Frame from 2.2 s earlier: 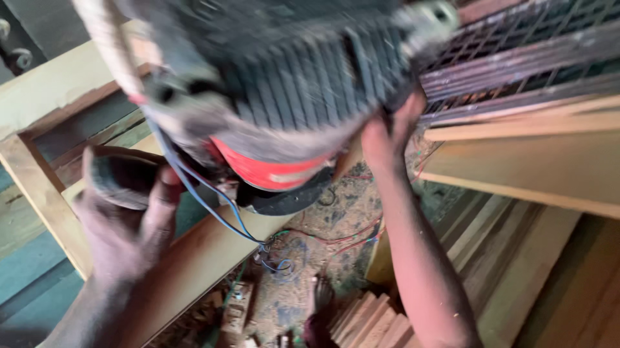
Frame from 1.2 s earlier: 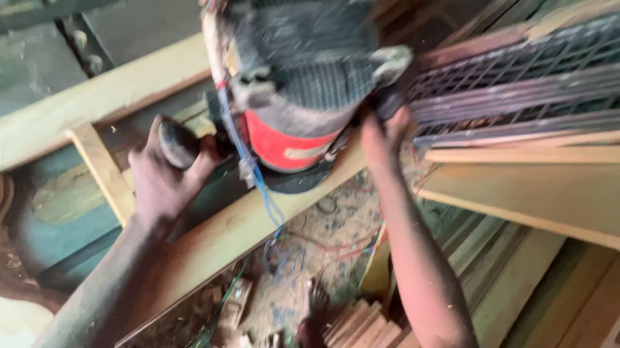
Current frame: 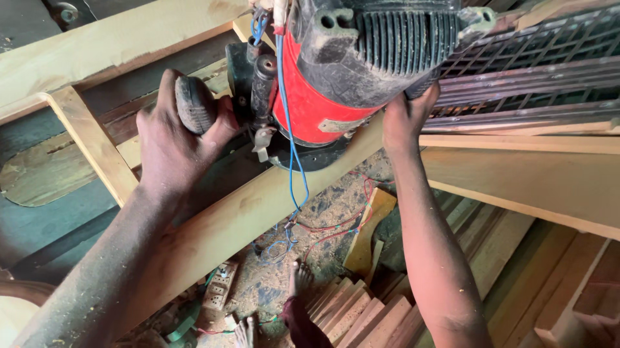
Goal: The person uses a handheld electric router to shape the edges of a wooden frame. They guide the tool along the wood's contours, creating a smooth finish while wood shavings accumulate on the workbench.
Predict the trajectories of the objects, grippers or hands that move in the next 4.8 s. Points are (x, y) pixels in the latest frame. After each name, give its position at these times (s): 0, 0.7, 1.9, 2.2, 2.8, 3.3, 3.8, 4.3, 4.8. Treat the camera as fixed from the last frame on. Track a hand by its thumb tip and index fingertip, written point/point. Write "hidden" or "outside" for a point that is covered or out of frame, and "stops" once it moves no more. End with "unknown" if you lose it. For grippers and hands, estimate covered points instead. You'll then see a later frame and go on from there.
red and black electric router: (329, 92) (342, 62) (356, 52) (363, 54) (367, 52) (366, 51) (365, 42) (360, 32) (366, 28)
left hand: (233, 104)/(196, 96) (236, 74)/(196, 61) (242, 86)/(198, 52) (249, 98)/(210, 63) (242, 104)/(218, 64) (234, 102)/(212, 55) (233, 82)/(206, 47) (230, 70)/(201, 38) (232, 63)/(205, 29)
right hand: (396, 81)/(422, 62) (404, 64)/(426, 45) (419, 54)/(442, 37) (412, 53)/(417, 30) (421, 55)/(400, 31) (429, 59)/(413, 30) (427, 51)/(422, 23) (412, 48)/(428, 20) (419, 47)/(439, 23)

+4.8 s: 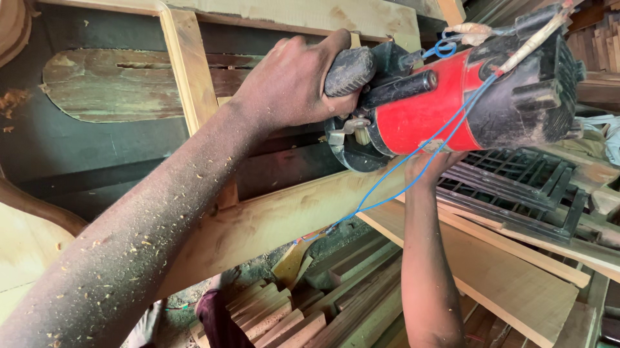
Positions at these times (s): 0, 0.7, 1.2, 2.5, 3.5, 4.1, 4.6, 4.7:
red and black electric router: (441, 104) (443, 98) (446, 102) (425, 130) (450, 125) (455, 115) (465, 132) (440, 122)
left hand: (351, 96)/(337, 56) (352, 91)/(343, 46) (359, 72)/(352, 24) (350, 72)/(344, 42) (373, 57)/(377, 11) (376, 45)/(377, 4) unknown
right hand: (452, 125)/(467, 113) (463, 127)/(467, 118) (448, 143)/(467, 136) (432, 173)/(453, 176) (445, 174)/(457, 178) (440, 172)/(440, 168) (443, 176)/(439, 166) (442, 176)/(443, 169)

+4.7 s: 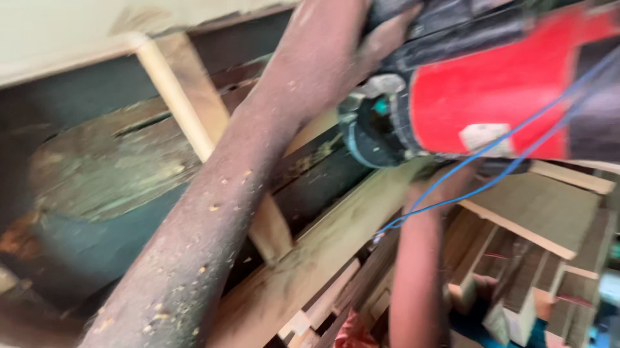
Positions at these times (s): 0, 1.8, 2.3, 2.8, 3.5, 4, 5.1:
red and black electric router: (494, 97) (459, 108) (479, 88) (478, 95) (479, 96) (482, 100) (487, 93)
right hand: (482, 152)/(478, 140) (445, 151)/(471, 150) (475, 150)/(484, 140) (470, 144)/(472, 134) (467, 149)/(472, 139) (470, 144)/(476, 134) (476, 145)/(485, 135)

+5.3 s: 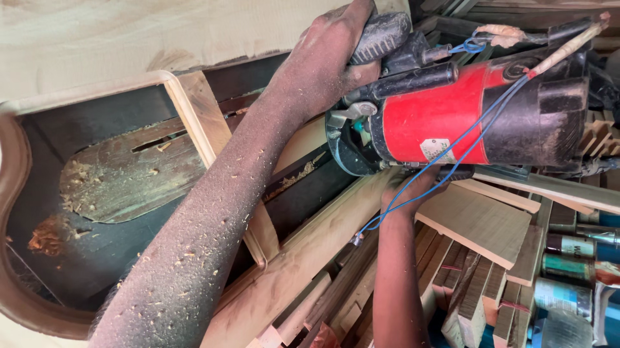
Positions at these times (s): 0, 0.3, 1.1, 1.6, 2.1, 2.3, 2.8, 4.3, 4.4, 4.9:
red and black electric router: (446, 114) (445, 115) (437, 123) (438, 133) (440, 135) (439, 135) (440, 136) (433, 135) stops
left hand: (369, 70)/(363, 24) (374, 70)/(372, 12) (367, 75)/(364, 27) (370, 80)/(365, 32) (371, 84)/(366, 27) (371, 85)/(366, 28) (371, 82)/(369, 25) (362, 80)/(359, 28) (364, 77)/(361, 25) (362, 76)/(358, 23)
right hand: (443, 152)/(444, 145) (442, 154)/(446, 147) (428, 159)/(438, 157) (430, 169)/(436, 167) (432, 171)/(435, 165) (433, 167)/(436, 161) (434, 171)/(436, 167) (426, 173)/(430, 165) (426, 174)/(432, 181) (425, 176)/(426, 168)

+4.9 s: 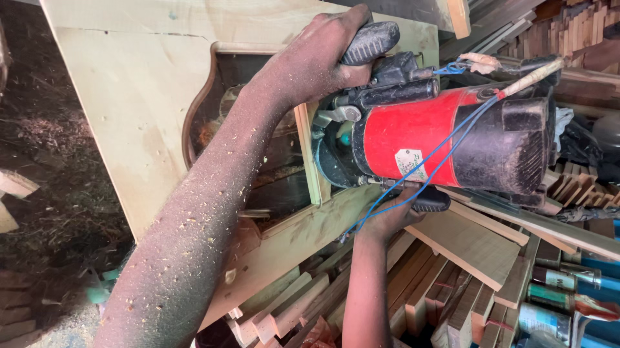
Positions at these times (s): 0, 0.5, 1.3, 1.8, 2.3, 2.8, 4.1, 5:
red and black electric router: (424, 135) (422, 134) (420, 134) (422, 133) (420, 133) (420, 134) (414, 97) (412, 104)
left hand: (364, 73)/(363, 27) (358, 67)/(367, 23) (356, 67)/(368, 20) (354, 68)/(369, 14) (353, 69)/(363, 17) (355, 75)/(352, 25) (347, 120)/(332, 86) (345, 119)/(334, 83)
right hand: (417, 175)/(421, 171) (417, 179)/(419, 182) (413, 177)/(414, 175) (411, 176)/(416, 190) (413, 176)/(420, 190) (414, 170)/(420, 163) (417, 109)/(431, 99) (421, 116)/(432, 110)

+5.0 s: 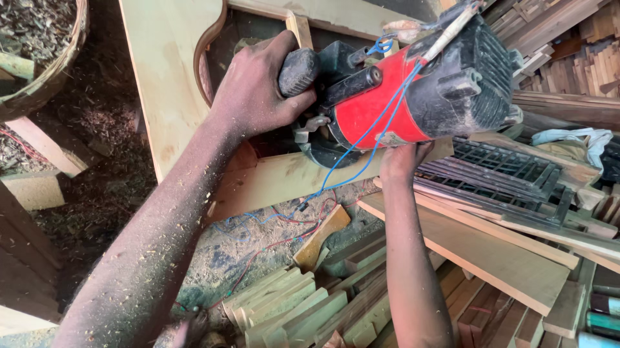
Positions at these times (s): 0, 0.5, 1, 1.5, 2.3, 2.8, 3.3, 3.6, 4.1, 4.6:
red and black electric router: (392, 99) (396, 100) (394, 102) (397, 106) (394, 102) (392, 94) (396, 89) (396, 88) (398, 83) (396, 81)
left hand: (307, 94)/(294, 57) (310, 94)/(292, 60) (310, 95)/(293, 61) (312, 98)/(293, 65) (308, 97)/(294, 62) (308, 91)/(289, 60) (310, 86)/(288, 58) (309, 84)/(288, 54) (306, 82)/(291, 40) (306, 82)/(288, 43)
right hand: (414, 121)/(428, 118) (418, 123)/(430, 117) (418, 126)/(429, 117) (420, 129)/(430, 118) (417, 126)/(431, 117) (416, 118)/(432, 113) (414, 116)/(429, 109) (414, 113)/(429, 107) (419, 108)/(430, 100) (418, 107)/(428, 97)

